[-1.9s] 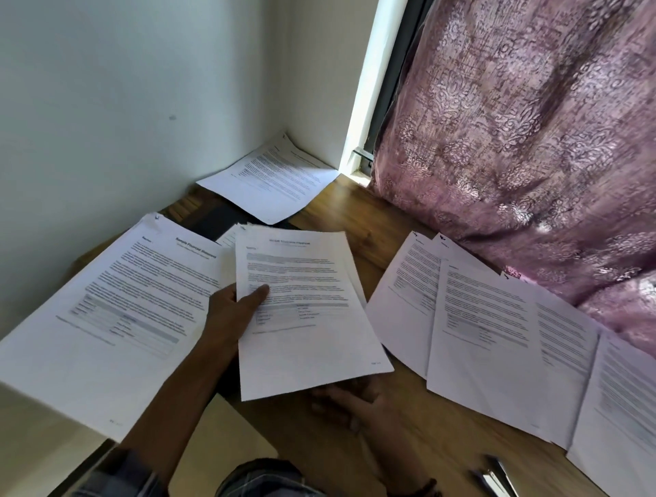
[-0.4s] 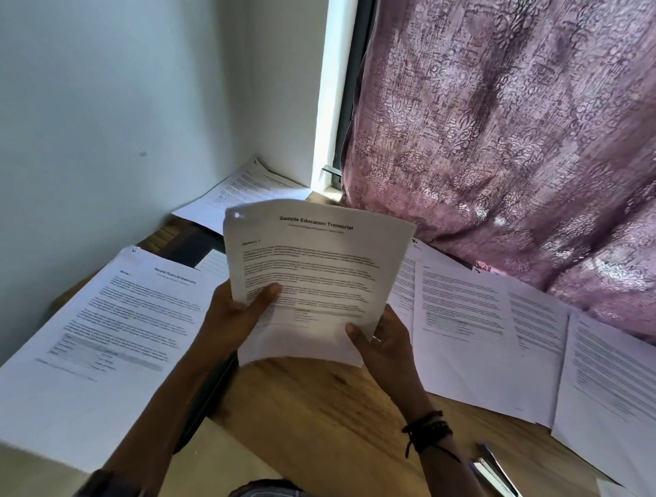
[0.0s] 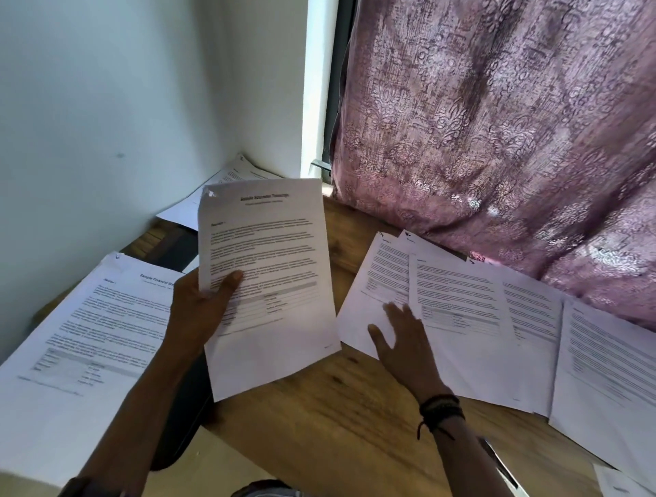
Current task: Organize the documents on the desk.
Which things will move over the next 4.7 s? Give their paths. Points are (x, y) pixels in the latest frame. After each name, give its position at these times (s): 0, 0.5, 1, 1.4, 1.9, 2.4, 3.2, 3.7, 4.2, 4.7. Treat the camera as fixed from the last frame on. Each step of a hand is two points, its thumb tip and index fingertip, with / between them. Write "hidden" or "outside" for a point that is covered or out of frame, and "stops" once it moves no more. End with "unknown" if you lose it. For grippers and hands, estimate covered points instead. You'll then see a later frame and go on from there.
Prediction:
stack of papers with education transcript on top: (268, 285) (243, 277) (267, 285) (262, 298) (287, 310) (337, 316) (348, 295) (309, 288) (377, 306) (492, 388)
white printed sheet: (381, 295) (353, 304) (353, 303) (351, 304) (375, 280) hidden hidden hidden hidden hidden
white printed sheet: (463, 328) (463, 328) (463, 328) (463, 328) (463, 328) (463, 328) (463, 328) (448, 325) (485, 326) (596, 385)
left hand: (240, 271)/(233, 271) (218, 266)/(206, 269) (238, 270)/(230, 270) (232, 280)/(224, 277) (255, 287)/(254, 283) (297, 289)/(296, 282) (306, 290)/(309, 280) (283, 276)/(281, 270) (343, 293)/(341, 281) (453, 356)/(450, 346)
right hand: (371, 327)/(382, 304) (365, 327)/(384, 306) (343, 328)/(383, 291) (369, 313)/(386, 290) (401, 292)/(397, 278) (407, 298)/(378, 295) (401, 314)/(405, 301) (462, 349)/(503, 335) (490, 352)/(493, 324) (581, 439)/(566, 390)

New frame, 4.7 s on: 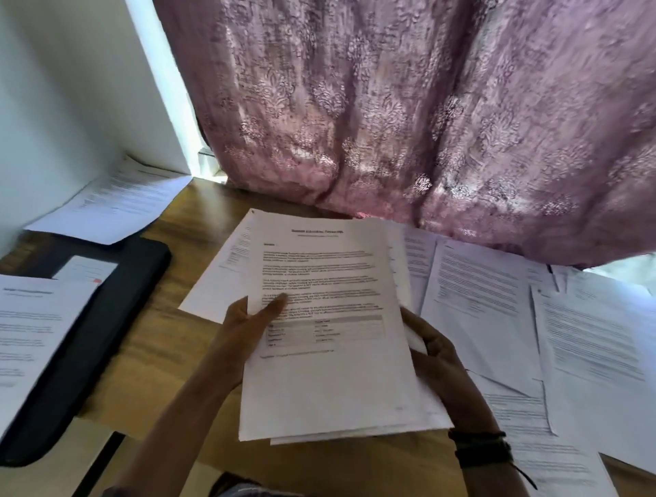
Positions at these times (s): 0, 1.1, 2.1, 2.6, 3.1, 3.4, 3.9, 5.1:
stack of papers with education transcript on top: (326, 320) (350, 266) (294, 295) (313, 301) (336, 297) (354, 295) (398, 233) (359, 259)
white printed sheet: (482, 309) (482, 309) (420, 308) (424, 308) (426, 272) (419, 270) hidden hidden
left hand: (285, 299)/(291, 292) (314, 270)/(313, 256) (260, 280)/(263, 273) (279, 284)/(281, 276) (294, 277)/(298, 267) (312, 271)/(317, 264) (354, 231)/(357, 218) (329, 254)/(326, 238)
right hand: (399, 345)/(392, 309) (381, 310)/(384, 286) (435, 331)/(452, 317) (449, 333)/(486, 309) (460, 315)/(460, 289) (441, 327)/(437, 293) (428, 296)/(431, 272) (411, 314)/(422, 295)

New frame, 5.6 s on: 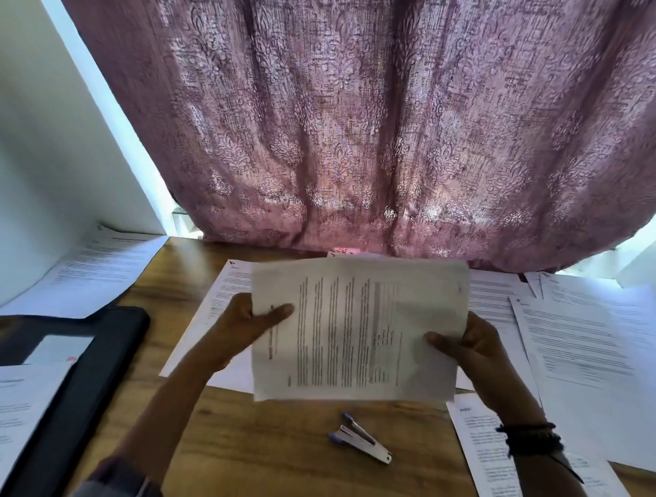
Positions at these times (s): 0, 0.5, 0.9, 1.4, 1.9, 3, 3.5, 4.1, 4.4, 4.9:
stack of papers with education transcript on top: (359, 329) (373, 340) (377, 321) (359, 310) (348, 309) (333, 326) (343, 329) (370, 346) (369, 355) (374, 296)
white printed sheet: (494, 316) (494, 316) (494, 316) (494, 316) (494, 316) (440, 321) (446, 316) (438, 302) (440, 310) hidden
left hand: (290, 305)/(292, 303) (306, 323)/(304, 311) (306, 325)/(308, 315) (280, 294)/(297, 289) (323, 324)/(317, 305) (311, 338)/(307, 322) (322, 330)/(318, 323) (326, 341)/(331, 329) (336, 344)/(333, 327) (341, 312)/(340, 290)
right hand: (433, 339)/(432, 315) (427, 351)/(435, 336) (418, 363)/(426, 348) (410, 363)/(413, 336) (382, 374)/(389, 360) (459, 347)/(493, 324) (467, 329)/(481, 312) (453, 343)/(436, 322) (429, 342)/(418, 320) (421, 345)/(417, 325)

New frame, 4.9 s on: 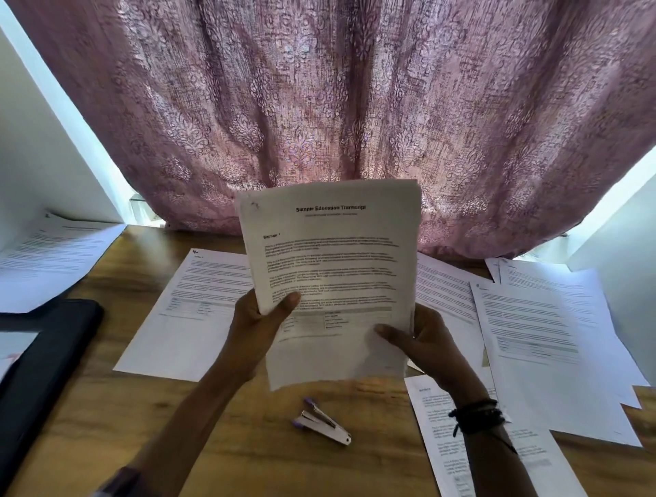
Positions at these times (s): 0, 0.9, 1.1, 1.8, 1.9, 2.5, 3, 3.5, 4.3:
stack of papers with education transcript on top: (333, 282) (308, 303) (318, 302) (362, 293) (371, 286) (341, 311) (337, 314) (330, 314) (325, 334)
white printed sheet: (538, 355) (538, 355) (538, 355) (538, 355) (538, 355) (540, 352) (548, 353) (518, 317) (451, 373)
left hand: (298, 298)/(298, 276) (186, 271)/(227, 257) (222, 291)/(239, 289) (294, 295)/(295, 285) (301, 288)/(303, 276) (291, 318)/(288, 307) (289, 322)/(286, 309) (284, 325)/(275, 306) (251, 348)/(256, 320)
right hand: (378, 329)/(376, 310) (369, 357)/(369, 334) (375, 352)/(374, 332) (424, 324)/(426, 306) (442, 319)/(442, 298) (546, 368)/(591, 381) (558, 387)/(607, 385) (606, 343)/(616, 330) (421, 277)/(403, 268)

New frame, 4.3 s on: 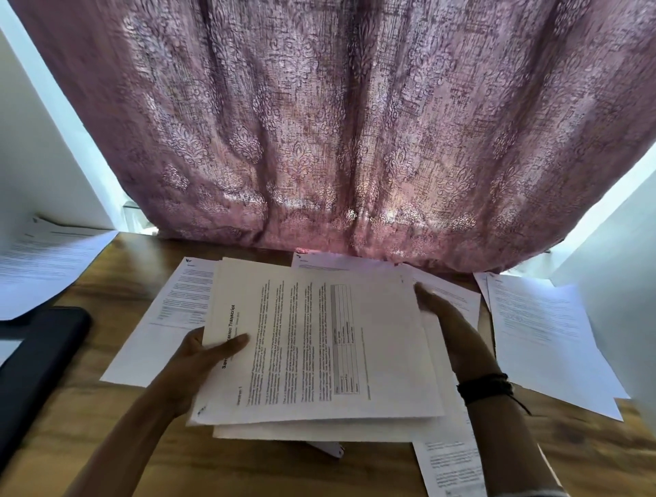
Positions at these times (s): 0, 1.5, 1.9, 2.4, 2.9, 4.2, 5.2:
stack of papers with education transcript on top: (320, 345) (325, 327) (324, 326) (327, 325) (328, 327) (329, 355) (377, 365)
white printed sheet: (456, 461) (456, 461) (456, 461) (456, 461) (456, 461) outside (593, 368)
left hand: (248, 358)/(251, 330) (268, 342)/(265, 323) (267, 347)/(265, 326) (269, 345)/(268, 326) (273, 337)/(273, 327) (288, 354)/(292, 340) (318, 334)/(331, 319)
right hand: (414, 290)/(396, 281) (380, 346)/(387, 325) (385, 356)/(384, 340) (391, 357)/(386, 346) (395, 353)/(393, 338) outside/(565, 484) (532, 338)/(514, 329)

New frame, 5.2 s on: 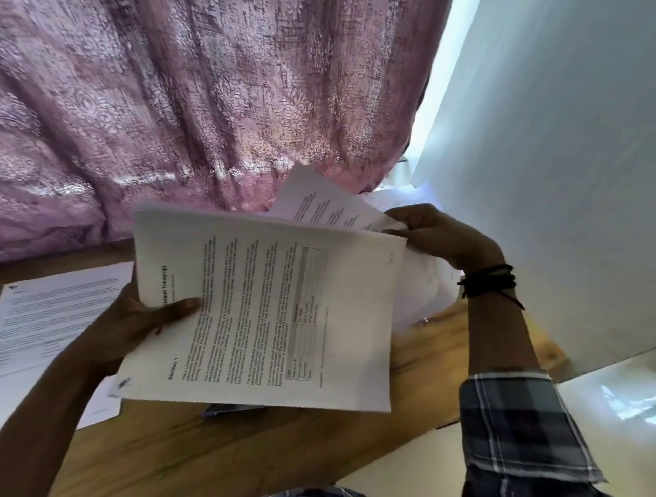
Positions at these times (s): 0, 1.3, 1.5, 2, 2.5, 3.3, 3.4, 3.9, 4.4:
stack of papers with education transcript on top: (264, 310) (218, 301) (220, 303) (202, 314) (189, 283) (194, 305) (199, 306) (187, 307) (185, 308)
white printed sheet: (364, 231) (322, 278) (312, 274) (264, 365) hidden hidden hidden hidden hidden
white printed sheet: (410, 199) (410, 199) (410, 199) (410, 199) (410, 199) (410, 199) (410, 199) (406, 231) (390, 226)
left hand: (190, 306)/(200, 286) (151, 322)/(136, 307) (156, 322)/(140, 308) (131, 343)/(125, 324) (107, 345)/(103, 325) (128, 346)/(125, 332) (137, 337)/(130, 323) stops
right hand: (385, 234)/(371, 231) (306, 304)/(306, 281) (304, 295)/(299, 276) (285, 306)/(279, 273) (266, 296)/(260, 280) (261, 299)/(261, 286) (283, 275)/(287, 268) (408, 261)/(440, 261) (416, 266)/(417, 265)

